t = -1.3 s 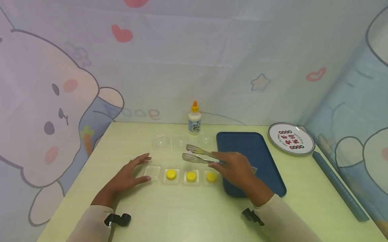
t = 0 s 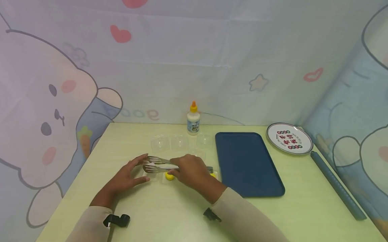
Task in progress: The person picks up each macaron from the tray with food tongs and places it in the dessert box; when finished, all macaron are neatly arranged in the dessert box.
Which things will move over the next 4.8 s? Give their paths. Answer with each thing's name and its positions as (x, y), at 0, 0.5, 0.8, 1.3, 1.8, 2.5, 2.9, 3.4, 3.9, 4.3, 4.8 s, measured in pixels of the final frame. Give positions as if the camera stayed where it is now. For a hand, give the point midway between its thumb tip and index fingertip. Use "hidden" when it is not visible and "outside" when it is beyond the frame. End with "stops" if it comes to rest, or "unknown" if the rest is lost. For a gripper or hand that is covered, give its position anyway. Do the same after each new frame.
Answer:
metal food tongs: (176, 167) (173, 167) (172, 167) (173, 167) (188, 164) (226, 161) (248, 163) (275, 164) (290, 165) (296, 167) (300, 170)
right hand: (169, 165) (168, 167) (167, 168) (168, 167) (182, 161) (217, 157) (237, 157) (262, 159) (277, 161) (285, 161) (289, 164)

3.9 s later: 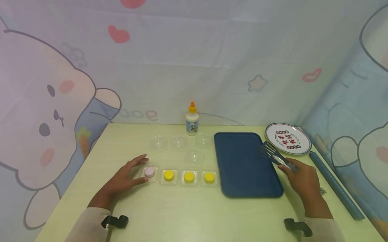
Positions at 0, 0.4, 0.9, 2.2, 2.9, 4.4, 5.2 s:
metal food tongs: (289, 165) (295, 167) (299, 170) (302, 172) stops
left hand: (149, 164) (149, 164) (149, 164) (150, 154) (175, 149) (188, 151) (189, 145)
right hand: (276, 161) (284, 161) (288, 164) (274, 154) (242, 145) (200, 155) (205, 149)

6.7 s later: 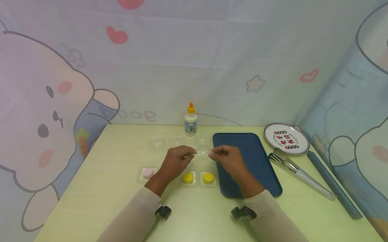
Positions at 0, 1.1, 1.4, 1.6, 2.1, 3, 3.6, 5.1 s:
clear plastic dome lid: (203, 153) (207, 158) (207, 161) (208, 164) (209, 166) (208, 174) stops
left hand: (193, 152) (198, 157) (200, 160) (200, 160) (200, 163) (201, 171) stops
right hand: (209, 151) (213, 157) (214, 160) (215, 163) (215, 166) (214, 171) stops

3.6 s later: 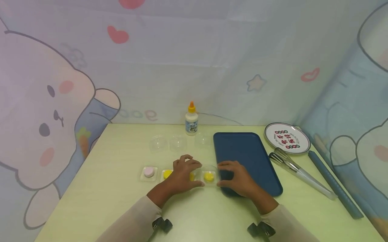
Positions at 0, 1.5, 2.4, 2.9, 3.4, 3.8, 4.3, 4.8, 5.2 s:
left hand: (202, 171) (200, 172) (195, 143) (195, 139) (197, 138) (198, 139) (196, 138) (196, 136) (192, 136)
right hand: (214, 172) (215, 173) (211, 152) (211, 141) (207, 138) (205, 138) (206, 139) stops

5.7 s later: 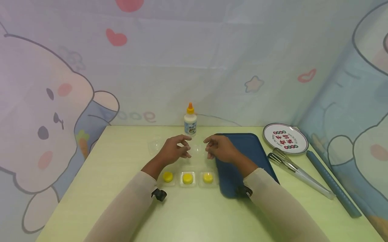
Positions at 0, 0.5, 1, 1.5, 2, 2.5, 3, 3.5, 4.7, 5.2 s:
clear plastic dome lid: (198, 148) (199, 151) (194, 159) (191, 165) (190, 173) (189, 176) stops
left hand: (190, 142) (191, 151) (187, 158) (186, 164) (185, 171) (184, 174) (183, 175) (183, 175) (183, 167) (179, 154)
right hand: (203, 144) (204, 148) (199, 156) (196, 162) (195, 169) (194, 172) (194, 172) (194, 173) (193, 168) (192, 160)

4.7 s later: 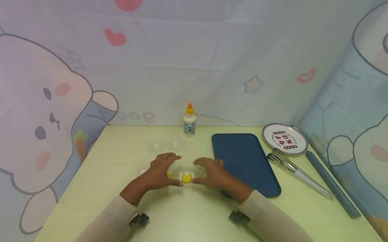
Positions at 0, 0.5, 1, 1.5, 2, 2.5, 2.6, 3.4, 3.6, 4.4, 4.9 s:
clear plastic dome lid: (176, 144) (176, 144) (176, 144) (176, 144) (176, 144) (177, 146) (177, 147) (179, 147) (179, 147) (178, 153) (174, 158)
left hand: (182, 167) (178, 154) (177, 147) (175, 148) (176, 148) (175, 148) (175, 149) (173, 145) (172, 143) (173, 149) (169, 154)
right hand: (192, 169) (191, 160) (187, 151) (185, 148) (184, 148) unknown

